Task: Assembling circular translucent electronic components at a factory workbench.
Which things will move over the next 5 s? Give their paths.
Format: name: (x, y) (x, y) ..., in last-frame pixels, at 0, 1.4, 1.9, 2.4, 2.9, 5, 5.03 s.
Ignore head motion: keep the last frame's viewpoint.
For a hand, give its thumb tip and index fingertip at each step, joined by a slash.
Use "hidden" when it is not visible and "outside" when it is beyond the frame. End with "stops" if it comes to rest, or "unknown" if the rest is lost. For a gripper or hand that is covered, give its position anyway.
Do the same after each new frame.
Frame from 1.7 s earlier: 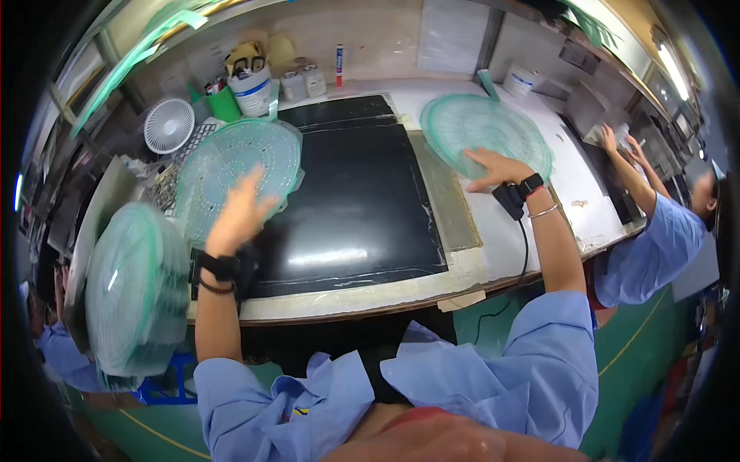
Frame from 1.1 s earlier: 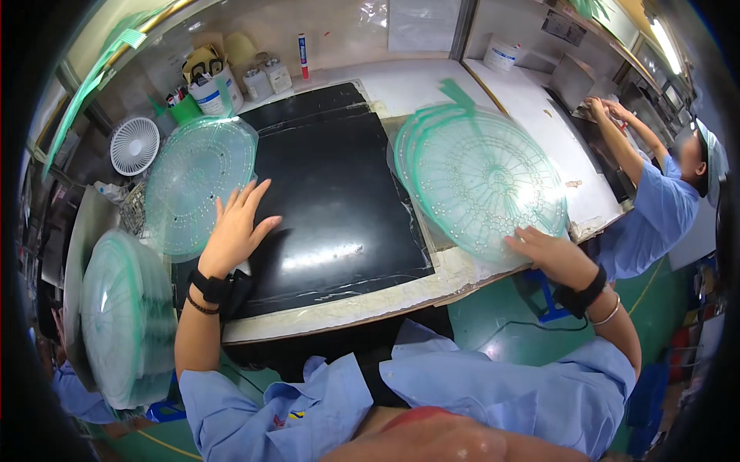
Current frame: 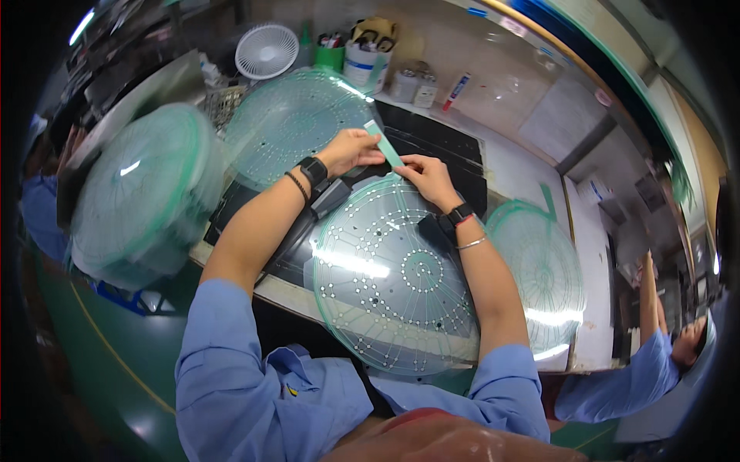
round translucent green circuit sheet: (405, 275) (402, 282) (396, 278) (400, 281) (399, 280) (393, 179) (393, 179)
left hand: (376, 135)/(381, 142) (382, 131)/(383, 138) (373, 128)/(379, 133) (368, 133)/(364, 122) (371, 134)/(359, 114) (300, 138)/(309, 126) (299, 138)/(310, 126)
right hand: (399, 170)/(401, 162) (412, 177)/(404, 174) (409, 180)/(401, 177) (412, 180)/(401, 175) (410, 180)/(397, 170) (471, 257)/(470, 221) (471, 257)/(470, 221)

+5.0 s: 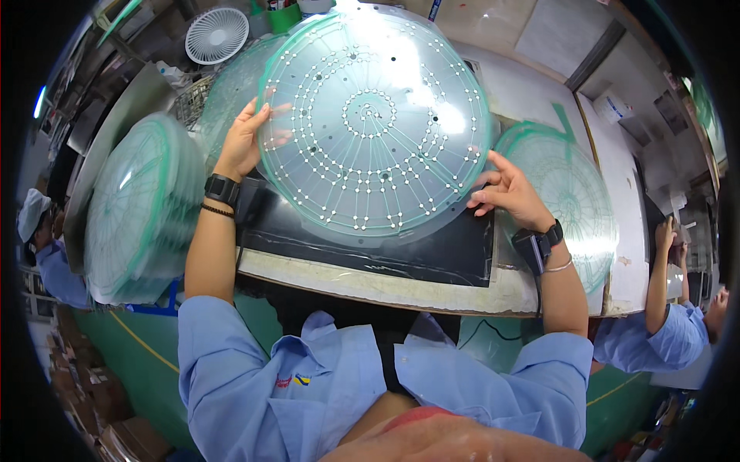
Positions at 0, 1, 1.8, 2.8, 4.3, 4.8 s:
round translucent green circuit sheet: (372, 122) (385, 127) (393, 152) (395, 127) (395, 124) (395, 120)
left hand: (265, 106)/(275, 91) (280, 112)/(293, 108) (270, 96)/(276, 77) (287, 111)/(297, 92) (285, 108)/(290, 85) (284, 119)/(295, 96)
right hand: (478, 195)/(472, 153) (508, 158)/(505, 134) (521, 128)/(516, 115) (497, 143)/(502, 128) unknown

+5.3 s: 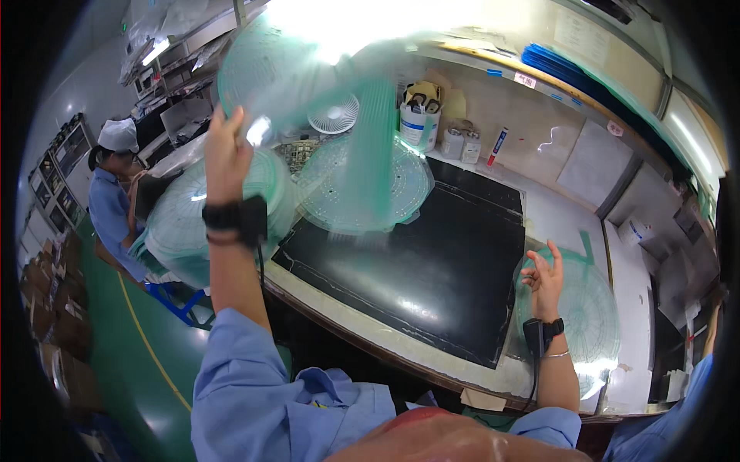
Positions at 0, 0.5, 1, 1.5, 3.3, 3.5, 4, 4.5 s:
round translucent green circuit sheet: (318, 64) (320, 39) (333, 33) (323, 43) stops
round translucent green circuit sheet: (575, 318) (575, 318) (567, 329) (520, 282) (439, 316) (437, 316) (449, 291) (435, 242)
left hand: (251, 119)/(248, 99) (294, 51)/(279, 42) (264, 36)/(254, 36) (427, 167)/(441, 205) (429, 183)/(429, 193) (423, 179)/(429, 189) (400, 235)/(412, 230) (368, 188)/(374, 179)
right hand: (540, 257)/(549, 241) (514, 269)/(522, 246) (537, 405)/(548, 359) (547, 374)/(538, 350) (451, 221)/(443, 221) (446, 217)/(441, 208) (490, 198)/(490, 190) (527, 257)/(514, 249)

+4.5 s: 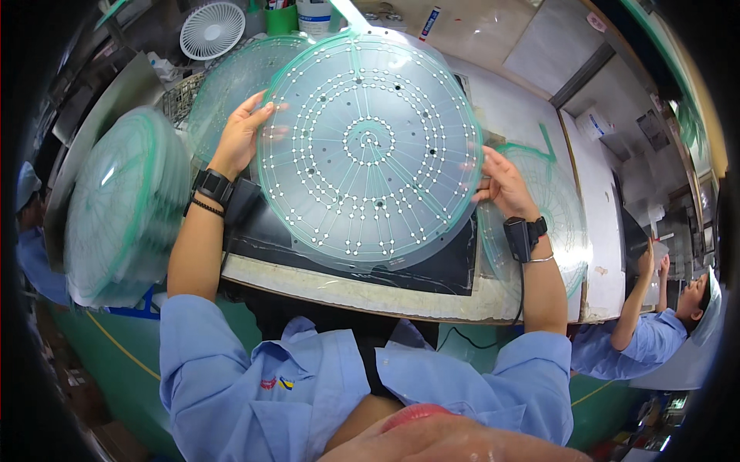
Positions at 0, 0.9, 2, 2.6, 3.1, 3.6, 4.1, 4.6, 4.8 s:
round translucent green circuit sheet: (370, 150) (371, 138) (376, 163) (385, 169) (387, 154) (384, 131) (386, 132) (380, 118) (378, 114)
left hand: (271, 104)/(278, 91) (263, 105)/(268, 94) (277, 103)/(265, 79) (293, 123)/(300, 104) (287, 112)/(295, 94) (266, 104)/(271, 87) stops
right hand: (489, 158)/(471, 146) (461, 198)/(454, 160) (495, 153)/(492, 135) (491, 151)/(489, 133) (494, 152)/(491, 135) (512, 150)/(486, 133) (512, 151)/(480, 133) (504, 153)/(474, 136) (498, 155)/(470, 137)

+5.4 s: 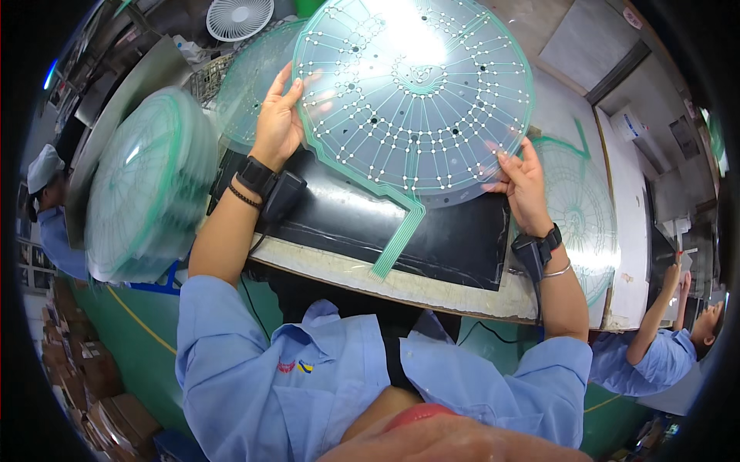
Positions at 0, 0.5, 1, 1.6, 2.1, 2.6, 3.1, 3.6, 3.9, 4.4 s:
round translucent green circuit sheet: (414, 90) (420, 104) (447, 68) (148, 162) (132, 184) (138, 178) stops
round translucent green circuit sheet: (572, 219) (572, 219) (572, 219) (572, 219) (572, 219) (562, 223) (548, 225) (434, 220) (434, 218) (430, 223)
left hand: (298, 81)/(301, 62) (307, 85)/(315, 73) (371, 147)/(386, 147) (77, 217)/(73, 211) (153, 242)/(124, 206) (296, 199)/(291, 128) (431, 112)/(442, 155) (406, 97)/(418, 103) (385, 67)/(390, 76) (389, 66)/(390, 73)
right hand: (504, 153)/(504, 132) (507, 154)/(509, 130) (513, 148)/(519, 122) (483, 179)/(476, 167) (540, 250)/(530, 221) (558, 325)/(559, 275) (561, 327)/(552, 306) (428, 103)/(440, 74) (409, 102)/(412, 91) (406, 101)/(407, 84)

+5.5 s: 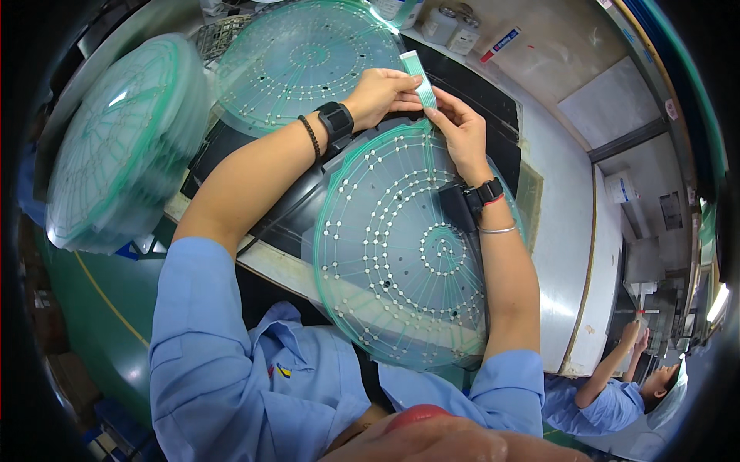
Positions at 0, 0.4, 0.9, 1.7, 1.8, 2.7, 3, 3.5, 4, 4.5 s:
round translucent green circuit sheet: (414, 246) (411, 249) (406, 246) (422, 172) (425, 167) (425, 146) (425, 146) (423, 138) (484, 92) (421, 182)
left hand: (419, 77)/(421, 89) (420, 70)/(419, 83) (400, 67)/(407, 74) (344, 94)/(356, 86) (343, 89)/(354, 80) (316, 74)/(327, 65) (314, 77)/(325, 67) (317, 77)/(327, 72) (370, 124)/(387, 102) (330, 72)/(344, 70)
right hand: (429, 111)/(432, 90) (439, 116)/(434, 105) (433, 124)/(423, 121) (553, 147)/(537, 154) (557, 158)/(539, 163) (496, 255)/(497, 206) (486, 260)/(486, 213) (497, 235)/(503, 195) (556, 202)/(570, 179) (532, 207)/(531, 183)

